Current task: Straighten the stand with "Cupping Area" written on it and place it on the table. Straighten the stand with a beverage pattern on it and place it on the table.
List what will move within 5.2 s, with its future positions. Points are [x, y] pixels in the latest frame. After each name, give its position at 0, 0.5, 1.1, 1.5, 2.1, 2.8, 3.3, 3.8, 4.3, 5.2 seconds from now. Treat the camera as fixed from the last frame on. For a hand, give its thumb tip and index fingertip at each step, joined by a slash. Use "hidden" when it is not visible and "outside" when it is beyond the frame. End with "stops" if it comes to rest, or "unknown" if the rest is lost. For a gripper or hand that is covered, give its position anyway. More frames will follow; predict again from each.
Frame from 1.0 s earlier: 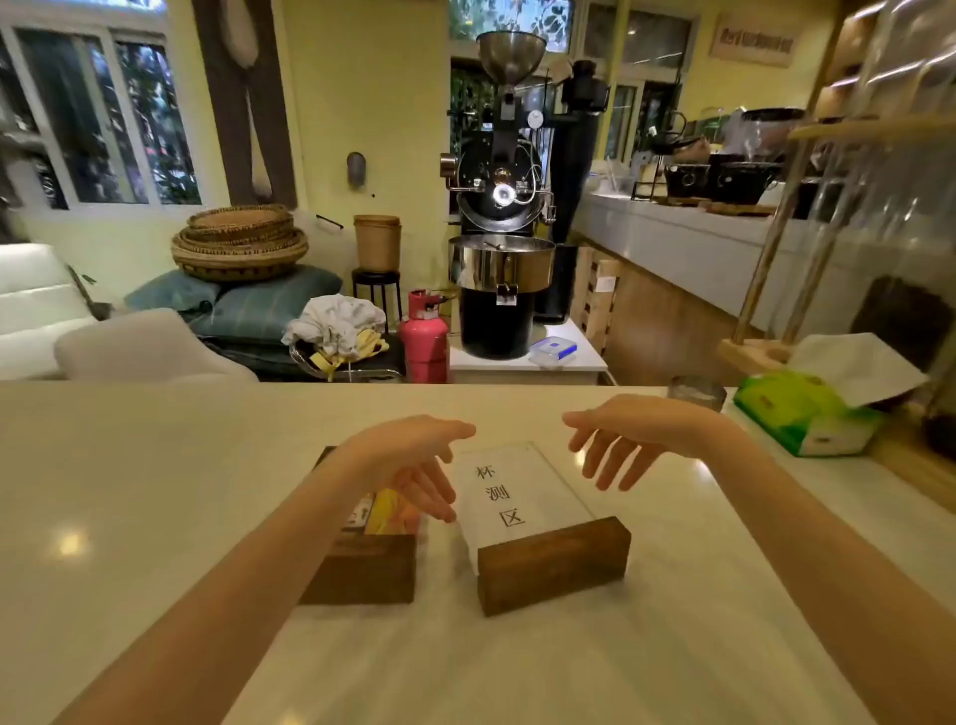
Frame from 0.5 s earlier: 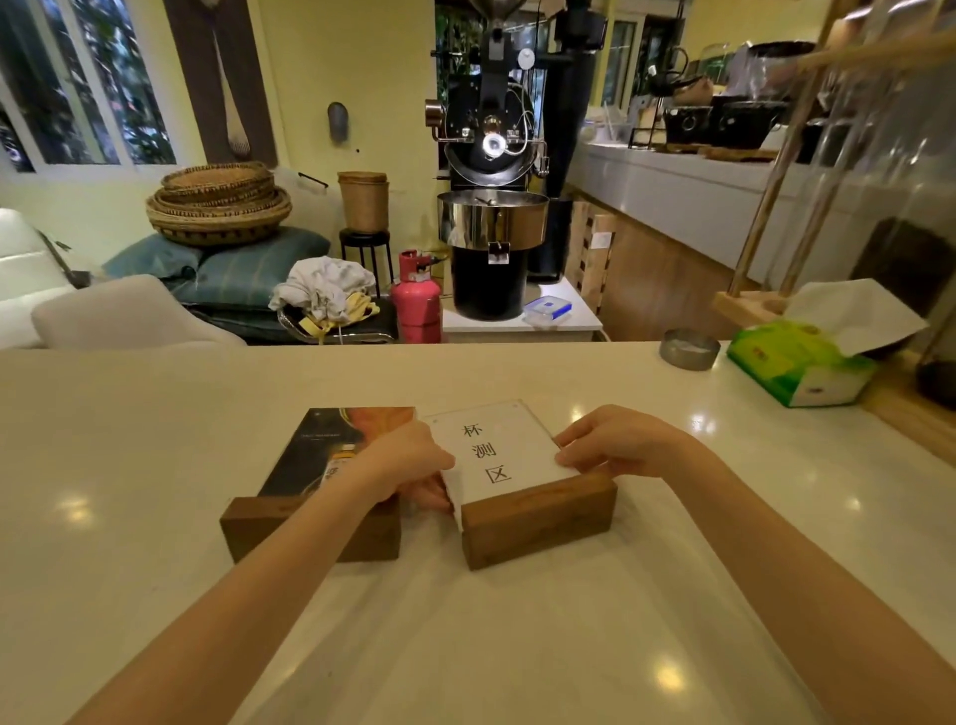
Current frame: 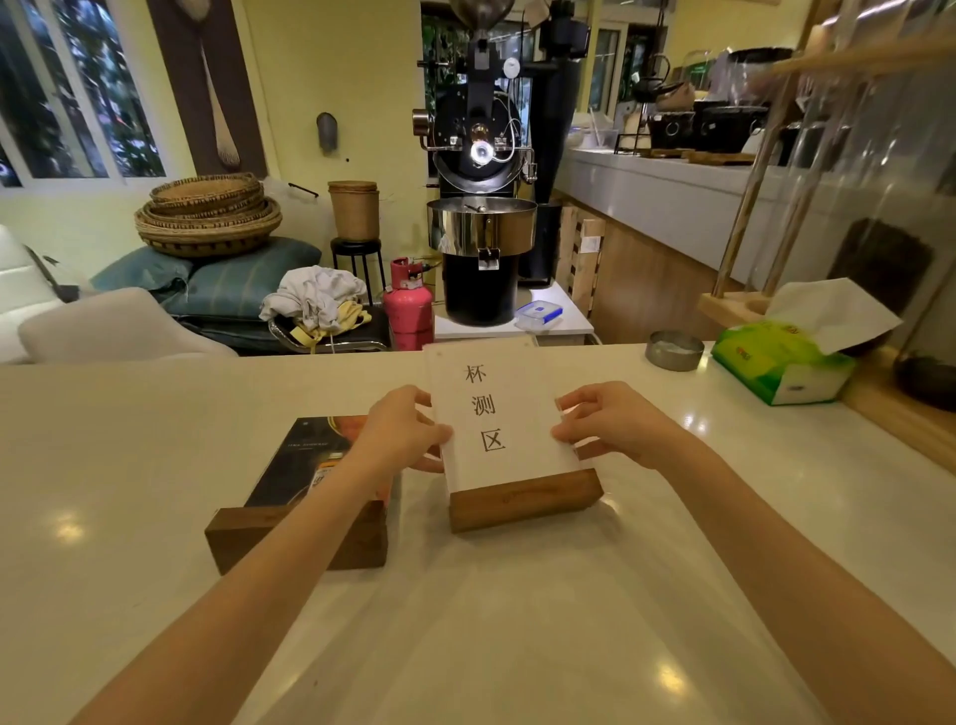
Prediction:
white "Cupping Area" sign stand: [505, 433] [509, 396] [514, 407] [515, 408] [522, 406] stops
beverage picture sign stand with cartoon back: [309, 489] [309, 489] [309, 489] [309, 489] [309, 489] [314, 492] [291, 435] [282, 449] [291, 462] [293, 463]
left hand: [454, 428]/[442, 403] [458, 400]/[448, 374] [459, 415]/[451, 391] [457, 416]/[448, 399] [291, 416]/[310, 421] [264, 495]/[263, 494] [244, 471]/[233, 448] [241, 498]/[227, 472] [250, 511]/[233, 487] [242, 505]/[254, 471]
right hand: [550, 434]/[550, 410] [560, 412]/[568, 384] [565, 424]/[578, 402] [563, 421]/[585, 394] [389, 446]/[383, 447] [357, 481]/[376, 483] [350, 437]/[367, 398] [351, 456]/[367, 412] [363, 466]/[378, 428] [560, 438]/[572, 400]

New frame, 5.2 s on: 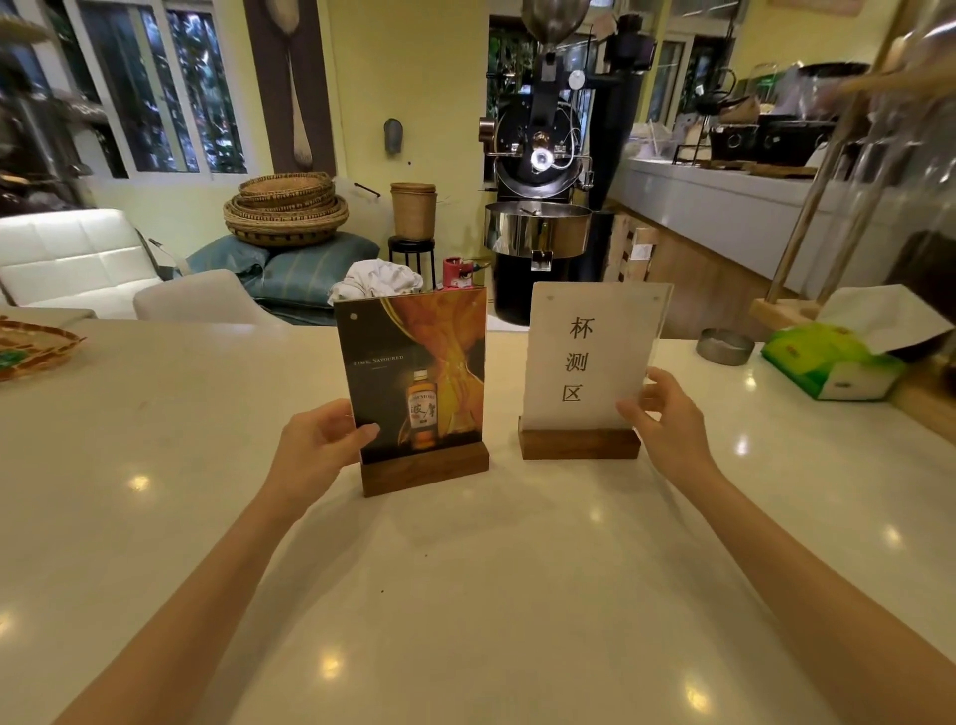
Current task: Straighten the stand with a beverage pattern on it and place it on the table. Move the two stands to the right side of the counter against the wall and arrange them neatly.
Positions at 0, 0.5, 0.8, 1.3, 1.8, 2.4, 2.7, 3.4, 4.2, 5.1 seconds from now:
white "Cupping Area" sign stand: [590, 369] [666, 376] [781, 377] [937, 378] outside outside outside outside stops
beverage picture sign stand with cartoon back: [418, 390] [523, 366] [648, 360] [833, 363] [947, 362] outside outside outside outside outside
left hand: [374, 421]/[381, 399] [492, 409]/[495, 412] [621, 403]/[621, 420] [819, 400]/[828, 410] outside/[931, 398] outside outside outside/[928, 427] outside/[944, 444] outside/[943, 443]
right hand: [622, 399]/[634, 369] [699, 414]/[711, 403] [807, 427]/[838, 420] [955, 427]/outside outside outside outside outside outside outside

